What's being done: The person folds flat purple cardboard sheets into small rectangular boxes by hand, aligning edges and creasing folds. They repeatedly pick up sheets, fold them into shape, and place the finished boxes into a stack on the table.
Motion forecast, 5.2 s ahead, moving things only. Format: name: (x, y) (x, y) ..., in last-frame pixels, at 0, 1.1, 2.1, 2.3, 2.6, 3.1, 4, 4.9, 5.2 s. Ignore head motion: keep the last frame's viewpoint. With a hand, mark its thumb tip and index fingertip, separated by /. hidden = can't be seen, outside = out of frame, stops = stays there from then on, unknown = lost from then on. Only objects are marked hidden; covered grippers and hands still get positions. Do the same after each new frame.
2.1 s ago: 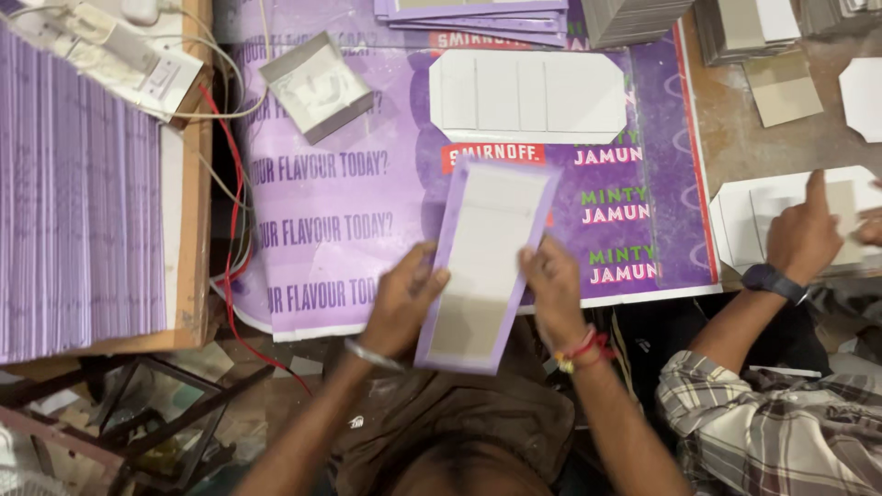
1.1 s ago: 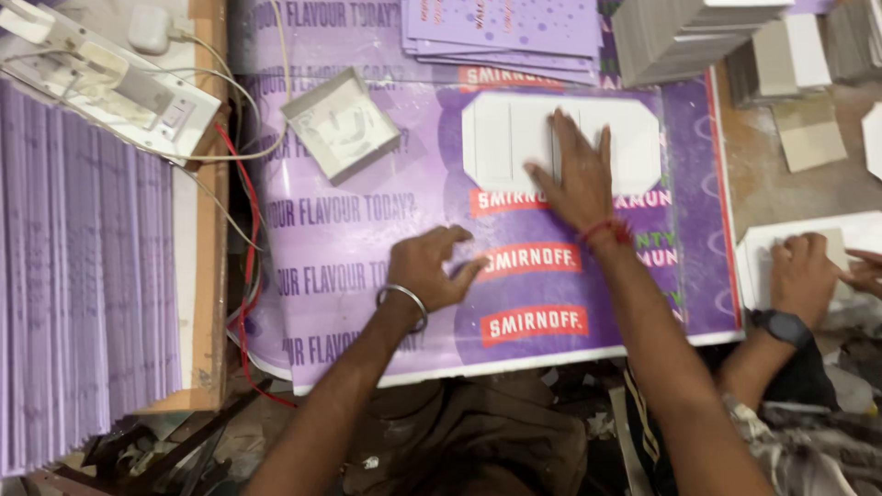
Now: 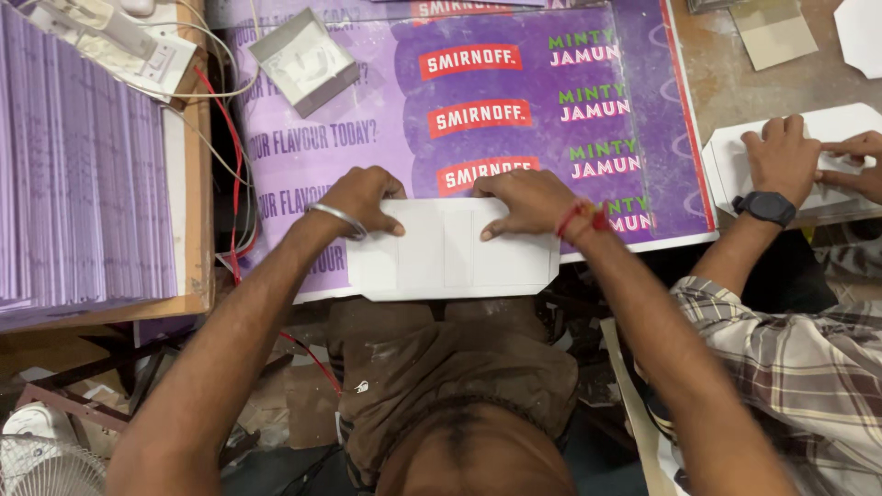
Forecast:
purple sheet with white panels: (453, 248) (442, 230) (435, 236) (437, 235) (442, 238) (428, 211) (441, 241) (444, 249) (451, 233)
left hand: (398, 237)/(398, 210) (427, 227)/(368, 184) (448, 233)/(404, 192) (457, 237)/(432, 204) (438, 240)/(412, 199) (408, 297)/(329, 256) (411, 226)/(410, 204) (477, 248)/(426, 198) (435, 263)/(404, 235)
right hand: (482, 241)/(477, 194) (474, 201)/(472, 187) (443, 229)/(443, 194) (443, 228)/(442, 196) (445, 232)/(445, 192) (453, 220)/(452, 200) (466, 235)/(452, 195) (468, 232)/(462, 207) (477, 235)/(492, 207)

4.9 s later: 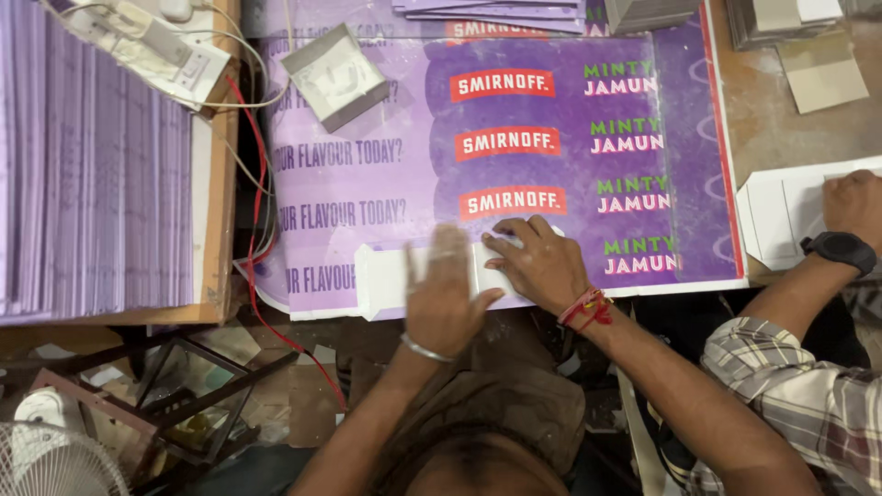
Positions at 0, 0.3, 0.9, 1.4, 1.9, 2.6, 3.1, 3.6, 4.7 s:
purple sheet with white panels: (466, 278) (473, 262) (467, 264) (465, 260) (468, 254) (452, 301) (450, 314) (450, 323) (449, 265)
left hand: (502, 284)/(453, 231) (458, 297)/(428, 267) (433, 216)/(438, 153) (430, 211)/(427, 125) (425, 194)/(438, 128) (442, 243)/(426, 207) (428, 244)/(428, 211) (465, 273)/(425, 207) (493, 308)/(476, 230)
right hand: (493, 265)/(488, 240) (502, 269)/(519, 240) (492, 212)/(504, 174) (489, 209)/(498, 167) (490, 204)/(501, 161) (486, 259)/(493, 193) (478, 241)/(470, 215) (488, 239)/(469, 224) (446, 387)/(448, 398)

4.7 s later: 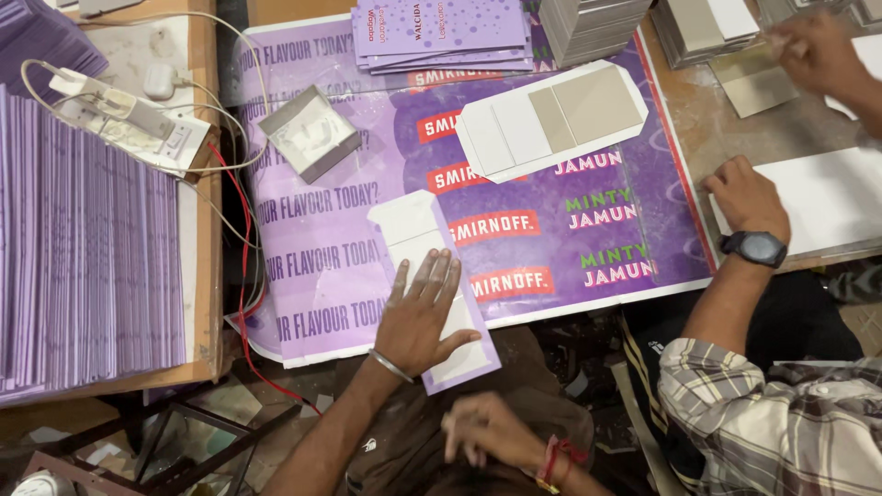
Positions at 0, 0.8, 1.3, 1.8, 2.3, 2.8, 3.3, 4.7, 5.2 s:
purple sheet with white panels: (433, 292) (430, 304) (433, 300) (430, 291) (429, 282) (439, 305) (432, 314) (414, 320) (447, 288)
left hand: (480, 327)/(453, 255) (396, 251)/(387, 178) (390, 241)/(384, 171) (390, 237)/(383, 170) (388, 227)/(394, 192) (414, 256)/(385, 222) (383, 275)/(380, 249) (400, 322)/(361, 295) (433, 318)/(411, 282)
right hand: (445, 412)/(451, 423) (460, 234)/(460, 209) (459, 233)/(460, 209) (458, 229)/(458, 203) (459, 223)/(463, 200) (460, 238)/(469, 205) (439, 259)/(438, 220) (428, 250)/(429, 245) (483, 255)/(476, 258)

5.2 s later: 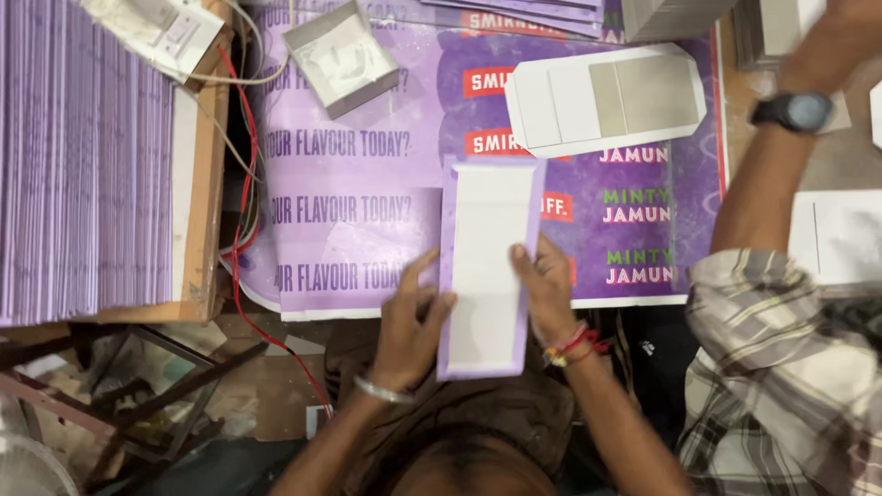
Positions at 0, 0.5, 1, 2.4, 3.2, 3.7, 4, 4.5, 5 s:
purple sheet with white panels: (489, 269) hidden hidden (600, 69) stops
purple sheet with grey and white panels: (606, 101) (606, 101) (606, 101) (495, 282) (483, 249) (484, 252) (482, 250) (493, 261) (488, 260)
left hand: (452, 289)/(432, 246) (452, 209)/(439, 198) (449, 201)/(434, 195) (437, 265)/(437, 236) (426, 233)/(431, 208) (442, 238)/(441, 206) (433, 224)/(436, 209) (541, 284)/(497, 222) (549, 284)/(501, 217)

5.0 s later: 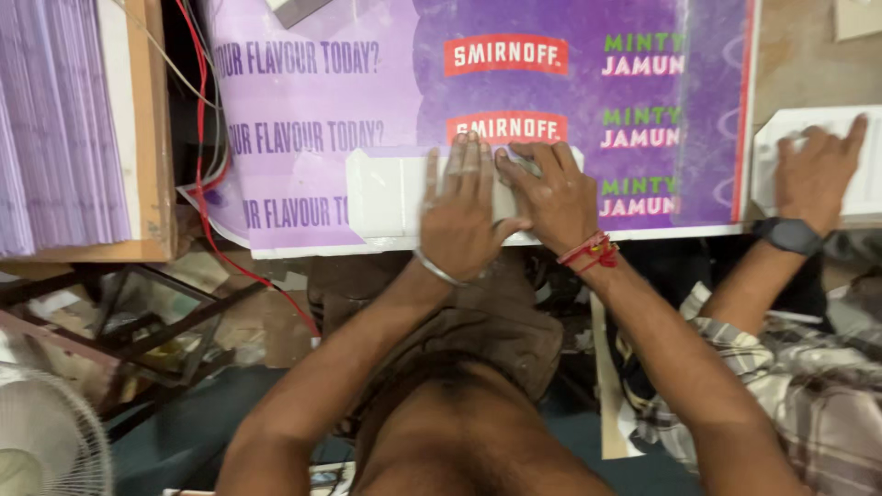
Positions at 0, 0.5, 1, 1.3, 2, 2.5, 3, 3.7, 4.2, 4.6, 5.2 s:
purple sheet with grey and white panels: (466, 197) (458, 212) (486, 192) (460, 210) (458, 232) (443, 220) (451, 226) (439, 230) (435, 223) stops
left hand: (524, 219)/(474, 145) (433, 191)/(391, 140) (420, 237)/(413, 221) (405, 203)/(405, 173) (449, 255)/(415, 204) (452, 238)/(376, 181) (418, 213)/(358, 168) (400, 193)/(398, 146) (400, 184)/(361, 78) (398, 183)/(367, 80) (390, 174)/(389, 95)
right hand: (512, 185)/(503, 163) (464, 220)/(471, 151) (549, 182)/(581, 129) (500, 206)/(492, 150) (502, 218)/(492, 188) (495, 208)/(487, 184) (502, 203)/(513, 185) (464, 168)/(471, 148) (457, 155)/(463, 112) (456, 154)/(460, 111) (454, 151)/(455, 99)

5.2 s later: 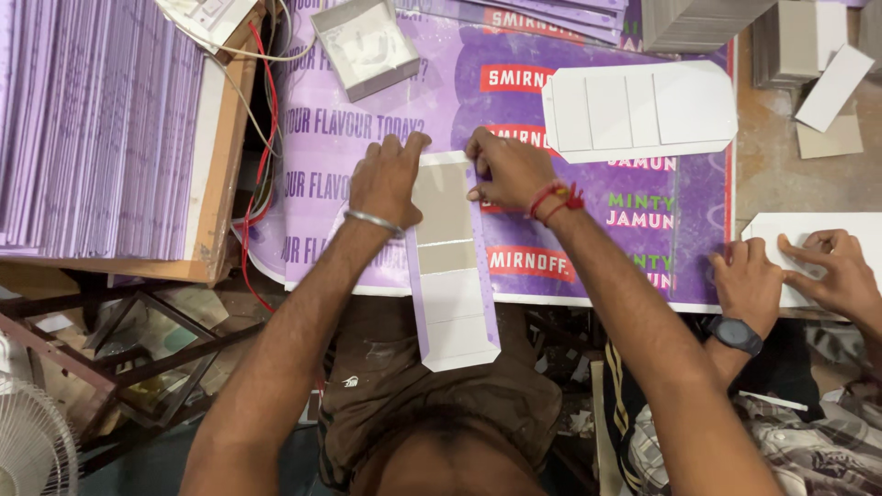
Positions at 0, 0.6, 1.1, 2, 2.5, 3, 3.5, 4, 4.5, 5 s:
purple sheet with grey and white panels: (449, 259) (452, 292) (453, 291) (456, 307) (472, 247) (458, 225) (460, 270) (465, 268) (455, 271) (459, 280)
left hand: (411, 212)/(422, 144) (420, 222)/(414, 197) (426, 221)/(422, 191) (423, 323)/(395, 288) (435, 237)/(462, 190) (435, 225)/(423, 179) (419, 240)/(419, 238) (426, 205)/(416, 156) (419, 216)/(420, 144) (428, 196)/(450, 165)
right hand: (471, 198)/(476, 154) (475, 232)/(481, 162) (483, 228)/(472, 196) (489, 217)/(485, 211) (534, 271)/(536, 255) (496, 305)/(528, 318) (452, 249)/(450, 223) (483, 224)/(482, 204) (483, 215)/(497, 180) (488, 222)/(501, 185)

